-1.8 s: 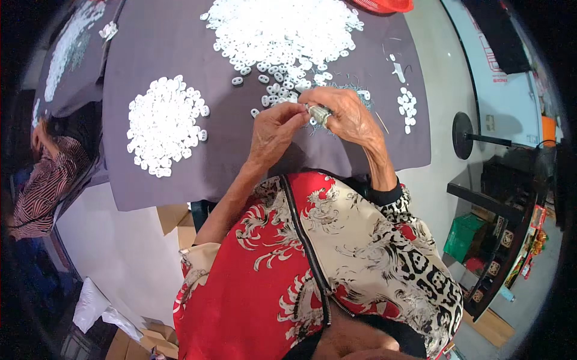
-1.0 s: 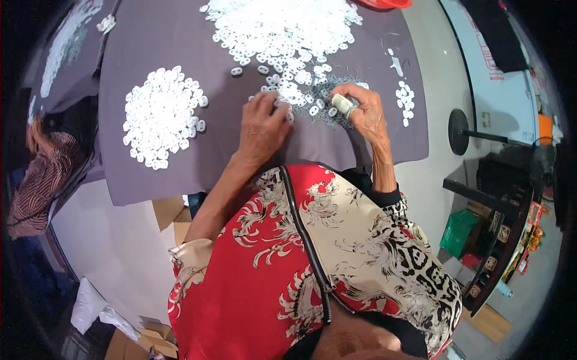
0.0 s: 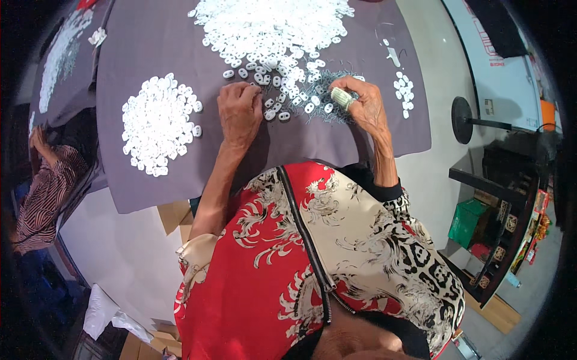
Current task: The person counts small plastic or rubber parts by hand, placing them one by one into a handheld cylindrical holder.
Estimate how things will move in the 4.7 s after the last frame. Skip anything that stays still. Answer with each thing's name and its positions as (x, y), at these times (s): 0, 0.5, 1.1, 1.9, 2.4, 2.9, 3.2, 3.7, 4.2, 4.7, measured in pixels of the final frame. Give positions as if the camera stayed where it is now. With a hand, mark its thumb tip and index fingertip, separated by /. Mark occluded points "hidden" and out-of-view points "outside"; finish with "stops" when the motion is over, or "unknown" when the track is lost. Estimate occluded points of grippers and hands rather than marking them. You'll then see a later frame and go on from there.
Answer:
white oval plastic part: hidden hidden hidden (282, 17) (285, 16) (286, 19) (286, 21) (294, 25) (294, 28) (297, 29)
left hand: (259, 95)/(258, 89) (248, 102)/(247, 97) (270, 103)/(269, 99) (277, 19)/(277, 12) (283, 22)/(279, 12) (284, 26)/(280, 16) (283, 26)/(280, 17) (292, 28)/(292, 21) (297, 33)/(296, 21) (301, 35)/(297, 24)
right hand: (341, 94)/(335, 89) (335, 94)/(329, 91) (331, 96)/(328, 92) (320, 16)/(309, 9) unknown

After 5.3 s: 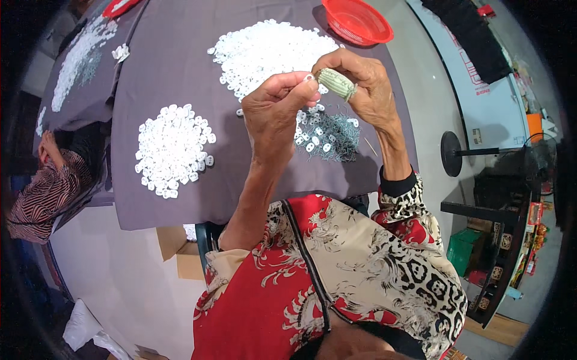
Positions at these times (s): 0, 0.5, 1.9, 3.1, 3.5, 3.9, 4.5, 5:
right hand: (325, 80)/(319, 72) (326, 76)/(319, 71) (323, 78)/(321, 76) (329, 81)/(324, 74) (323, 84)/(320, 71) (328, 87)/(320, 64) (331, 89)/(321, 70) (339, 83)/(321, 73)

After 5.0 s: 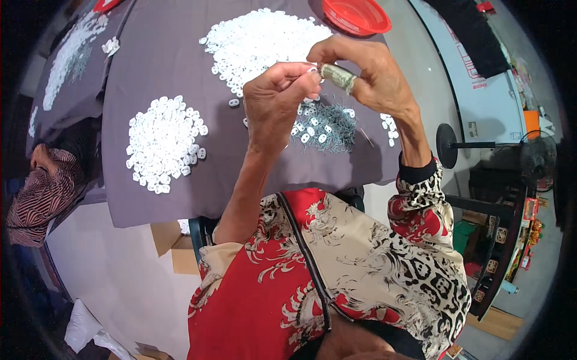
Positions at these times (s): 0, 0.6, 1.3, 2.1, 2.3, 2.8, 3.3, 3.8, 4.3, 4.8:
white oval plastic part: (313, 69) (305, 65) (294, 63) (228, 48) (221, 50) (255, 55) (278, 59) (299, 66) (302, 66) (305, 66)
white oval plastic part: hidden hidden hidden hidden hidden (299, 78) (315, 72) (311, 56) (311, 59) (319, 51)
left hand: (314, 77)/(313, 69) (304, 68)/(307, 63) (293, 65)/(296, 62) (219, 56)/(224, 50) (220, 54)/(225, 50) (251, 59)/(254, 55) (276, 63)/(279, 58) (296, 68)/(299, 61) (301, 68)/(302, 63) (305, 67)/(307, 63)
right hand: (339, 72)/(320, 61) (324, 65)/(315, 56) (311, 61)/(303, 54) (253, 123)/(248, 117) (252, 131)/(250, 126) (303, 79)/(289, 71) (326, 70)/(310, 60) (324, 58)/(316, 46) (322, 67)/(317, 53) (332, 54)/(326, 43)

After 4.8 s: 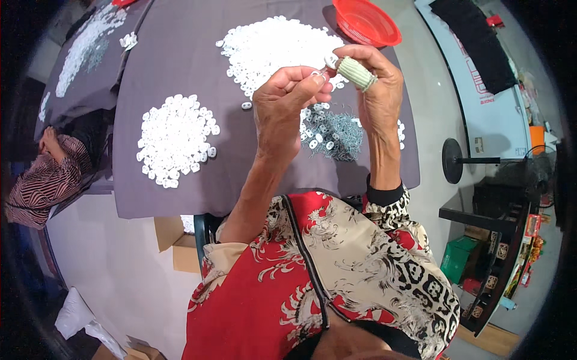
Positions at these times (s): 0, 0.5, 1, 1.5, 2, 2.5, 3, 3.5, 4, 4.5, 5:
white oval plastic part: (331, 61) (328, 61) (330, 63) (325, 64) (321, 67) (320, 70) (317, 71) (318, 71) (318, 75) hidden hidden
right hand: (343, 64)/(338, 54) (341, 69)/(336, 53) (344, 70)/(336, 55) (336, 71)/(332, 57) (332, 75)/(328, 62) (325, 82)/(321, 60) (335, 84)/(319, 61) (340, 88)/(321, 64) (338, 93)/(324, 70) (322, 92)/(322, 75) (326, 92)/(323, 76)

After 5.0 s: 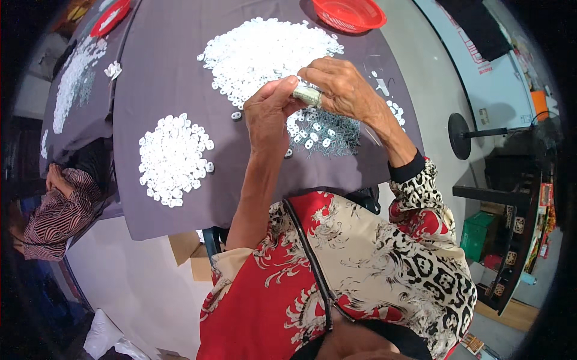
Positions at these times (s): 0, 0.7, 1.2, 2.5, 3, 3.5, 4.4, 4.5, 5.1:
white oval plastic part: hidden (279, 81) (181, 141) hidden hidden hidden hidden hidden hidden
white oval plastic part: hidden (282, 80) (182, 141) hidden hidden hidden hidden hidden hidden
small thin metal wire spring: hidden hidden hidden hidden hidden hidden (285, 74) (285, 72) (298, 76)
left hand: (290, 80)/(297, 80) (267, 82)/(273, 81) (182, 144)/(180, 142) (270, 116)/(277, 122) (258, 140)/(255, 136) (265, 124)/(261, 121) (281, 82)/(276, 72) (279, 80)/(273, 70) (286, 84)/(285, 72)
right hand: (309, 91)/(303, 76) (299, 89)/(291, 73) (304, 116)/(298, 112) (283, 119)/(278, 113) (302, 119)/(296, 119) (302, 114)/(295, 114) (305, 76)/(294, 70) (304, 74)/(294, 68) (313, 74)/(307, 69)

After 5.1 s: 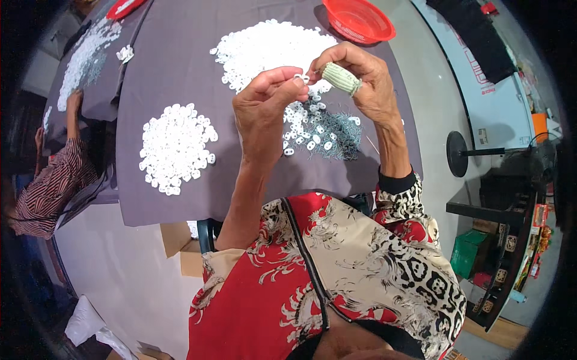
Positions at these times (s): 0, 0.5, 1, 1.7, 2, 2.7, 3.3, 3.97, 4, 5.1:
white oval plastic part: (301, 79) (308, 84) (309, 86) (314, 86) (312, 84) (281, 69) (257, 68) (288, 73) (287, 73) (281, 74)
white oval plastic part: (278, 150) (278, 150) (278, 150) (278, 150) (278, 150) (278, 150) (288, 124) (305, 80) (305, 80) (313, 66)
left hand: (298, 81)/(298, 70) (305, 86)/(306, 75) (307, 87)/(305, 75) (308, 85)/(308, 76) (307, 85)/(312, 81) (276, 72)/(284, 71) (255, 71)/(259, 68) (289, 79)/(293, 72) (289, 78)/(292, 72) (285, 78)/(284, 72)
right hand: (325, 74)/(320, 69) (325, 83)/(318, 75) (327, 83)/(319, 77) (328, 80)/(322, 76) (327, 78)/(324, 75) (305, 75)/(301, 69) (280, 145)/(281, 141) (319, 81)/(304, 69) (319, 82)/(304, 69) (329, 65)/(306, 56)

